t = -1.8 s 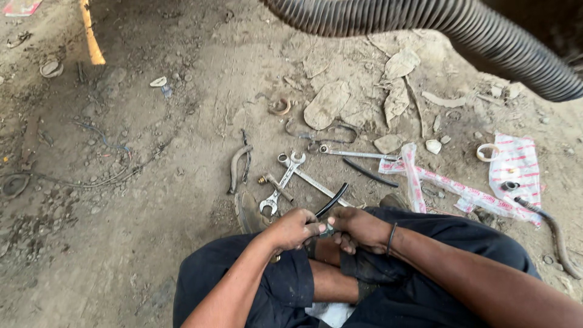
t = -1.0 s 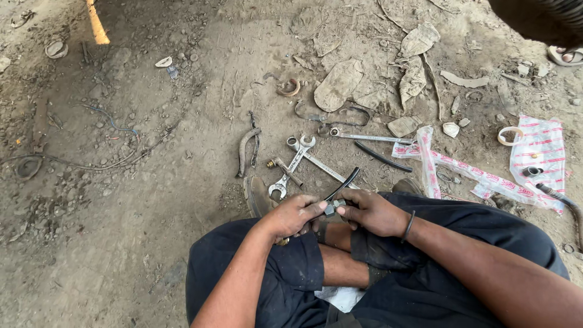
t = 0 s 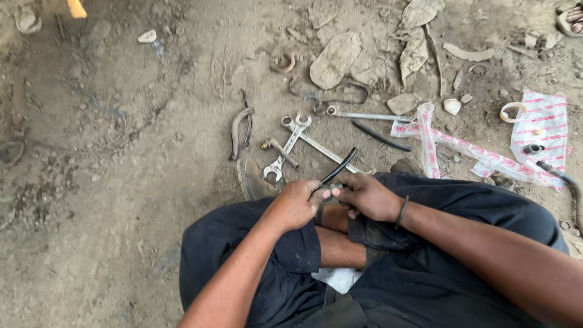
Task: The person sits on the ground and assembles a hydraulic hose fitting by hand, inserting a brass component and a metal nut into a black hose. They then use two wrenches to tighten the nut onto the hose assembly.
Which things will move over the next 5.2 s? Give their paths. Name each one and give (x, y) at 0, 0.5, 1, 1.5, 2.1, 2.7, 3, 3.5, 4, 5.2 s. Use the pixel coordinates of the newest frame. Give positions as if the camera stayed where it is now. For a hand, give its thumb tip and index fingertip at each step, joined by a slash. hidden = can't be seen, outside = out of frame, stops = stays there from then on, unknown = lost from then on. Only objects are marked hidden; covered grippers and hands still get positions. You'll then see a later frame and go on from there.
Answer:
black hose with metal nut fitting: (330, 191) (326, 194) (328, 193) (323, 181) (311, 146) (304, 160) (304, 157) (287, 123) (268, 133) (287, 151)
short glossy black hose piece: (339, 169) (339, 169) (339, 169) (339, 169) (339, 169) (339, 169) (339, 169) (339, 169) (307, 148) (305, 129)
left hand: (330, 192)/(322, 194) (331, 201)/(318, 201) (331, 200)/(321, 199) (332, 191)/(326, 174) (313, 152)/(312, 150) (297, 164)/(303, 156) (310, 163)/(306, 155) (294, 130)/(287, 121) (273, 138)/(270, 128) (293, 159)/(285, 151)
right hand: (333, 193)/(335, 197) (335, 194)/(334, 193) (335, 191)/(336, 193) (332, 176)/(339, 190) (311, 136)/(312, 140) (314, 159)/(309, 157) (313, 158)/(309, 157) (310, 160)/(314, 156) (276, 166)/(281, 164) (370, 194)/(371, 186)

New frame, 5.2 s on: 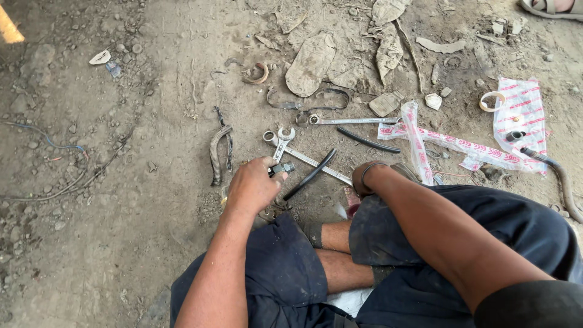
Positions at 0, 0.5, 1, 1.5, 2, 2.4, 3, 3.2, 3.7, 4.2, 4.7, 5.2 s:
black hose with metal nut fitting: (278, 169) (276, 170) (255, 162) (257, 162) (254, 161) (260, 158) (266, 156) (269, 153) (268, 154) (233, 162) (235, 156) (267, 157)
long offset ring spanner: (313, 163) (313, 163) (314, 154) (383, 128) (378, 119) (324, 162) (310, 177) (314, 177) (309, 172) (317, 179) (324, 181) (362, 185)
silver double open-end wrench: (278, 155) (278, 155) (278, 155) (291, 171) stops
left hand: (285, 178)/(275, 169) (283, 178)/(274, 171) (263, 166)/(254, 156) (265, 167)/(254, 159) (263, 167)/(253, 158) (269, 164)/(259, 153) (276, 163)/(268, 150) (280, 161)/(268, 145) (277, 161)/(268, 143) (247, 158)/(239, 141) (258, 151)/(249, 134) (277, 164)/(267, 144)
right hand: (366, 198)/(366, 190) (379, 183)/(382, 181) (326, 160)/(323, 159) (371, 121)/(383, 124) (338, 127)/(339, 124) (302, 164)/(308, 177) (293, 174)/(305, 189) (294, 173)/(307, 191) (291, 184)/(299, 186) (389, 160)/(377, 130) (419, 210)/(428, 189) (419, 139)/(417, 119)

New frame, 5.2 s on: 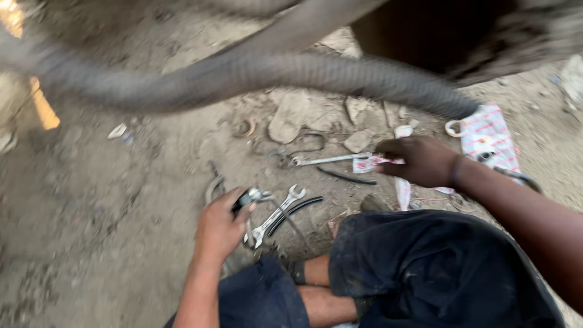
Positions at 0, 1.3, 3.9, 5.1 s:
black hose with metal nut fitting: (244, 200) (247, 198) (260, 186) (252, 194)
left hand: (253, 205)/(244, 188) (253, 205)/(246, 186) (270, 186)/(260, 171) (259, 201)/(250, 185)
right hand: (380, 169)/(379, 151) (291, 187)/(288, 175) unknown

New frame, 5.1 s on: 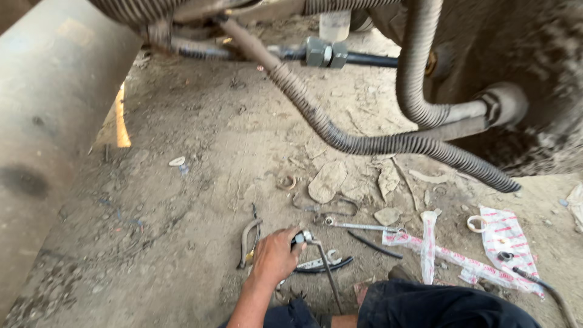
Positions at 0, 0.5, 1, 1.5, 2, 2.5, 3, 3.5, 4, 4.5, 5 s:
black hose with metal nut fitting: (299, 239) (297, 239) (298, 239) (298, 241) (296, 240) (296, 241) (294, 240) (292, 240) (297, 239) (294, 244) (291, 248)
long offset ring spanner: (328, 272) (328, 273) (328, 275) (330, 282) (325, 269) (326, 271) (321, 257) (322, 260) stops
large dark open-end wrench: hidden (404, 280) (350, 280) (337, 232) (333, 252) (337, 258) (329, 276) (327, 285) stops
left hand: (304, 246)/(297, 231) (304, 246)/(296, 231) (304, 249)/(296, 232) (303, 250)/(297, 233) (303, 250)/(294, 235) (301, 249)/(297, 238) (297, 248)/(296, 239) (296, 248)/(296, 236) (307, 223)/(292, 241) (319, 225)/(299, 237) (312, 230)/(300, 245)

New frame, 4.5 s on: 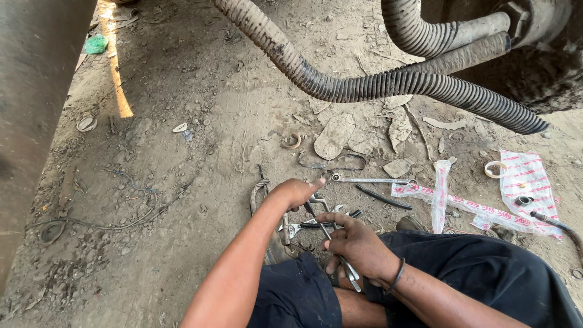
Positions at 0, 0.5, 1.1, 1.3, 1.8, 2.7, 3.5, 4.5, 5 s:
black hose with metal nut fitting: (299, 200) (298, 204) (297, 204) (296, 204) (294, 204) (293, 208) (286, 212) (293, 210) (292, 209)
long offset ring spanner: (330, 215) (328, 215) (332, 222) (335, 223) (333, 228) (328, 216) (328, 227) (331, 219) (329, 219)
large dark open-end wrench: (330, 239) (332, 236) (327, 241) (325, 239) (324, 245) (322, 223) (317, 234) (332, 229) (325, 228)
left hand: (324, 180)/(305, 193) (318, 186)/(307, 201) (319, 185)/(307, 197) (321, 188)/(309, 199) (315, 188)/(307, 202) (320, 187)/(311, 201) (307, 191)/(301, 204) (316, 187)/(311, 196) (313, 188)/(308, 201)
right hand: (326, 247)/(319, 221) (336, 242)/(325, 216) (328, 253)/(332, 244) (326, 248)/(331, 240) (329, 257)/(333, 249) (339, 250)/(338, 237) (326, 244)/(322, 226) (350, 256)/(344, 234) (338, 251)/(335, 231)

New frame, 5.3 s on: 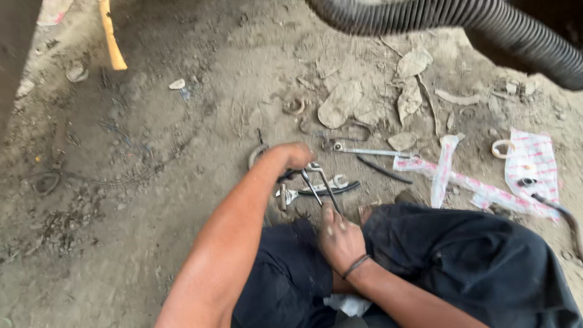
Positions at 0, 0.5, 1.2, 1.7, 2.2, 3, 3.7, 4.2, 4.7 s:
long offset ring spanner: (331, 193) (328, 188) (327, 180) (329, 188) (325, 189) (332, 191) (325, 188) (326, 189) (329, 193)
large dark open-end wrench: (321, 202) (326, 206) (321, 188) (317, 194) (328, 203) (320, 197) (326, 200) (316, 194) (314, 200)
left hand: (310, 155)/(303, 166) (310, 154)/(307, 165) (313, 153)/(309, 165) (318, 156)/(306, 162) (305, 156)/(301, 167) (327, 151)/(308, 163) (304, 158)/(298, 166) (315, 155)/(302, 164) (317, 154)/(300, 164)
right hand: (328, 218)/(328, 200) (335, 222)/(335, 203) (338, 217)/(333, 189) (323, 206)/(324, 189) (341, 231)/(340, 209) (328, 206)/(328, 195) (342, 226)/(340, 208) (327, 220)/(327, 205) (321, 216)/(321, 195)

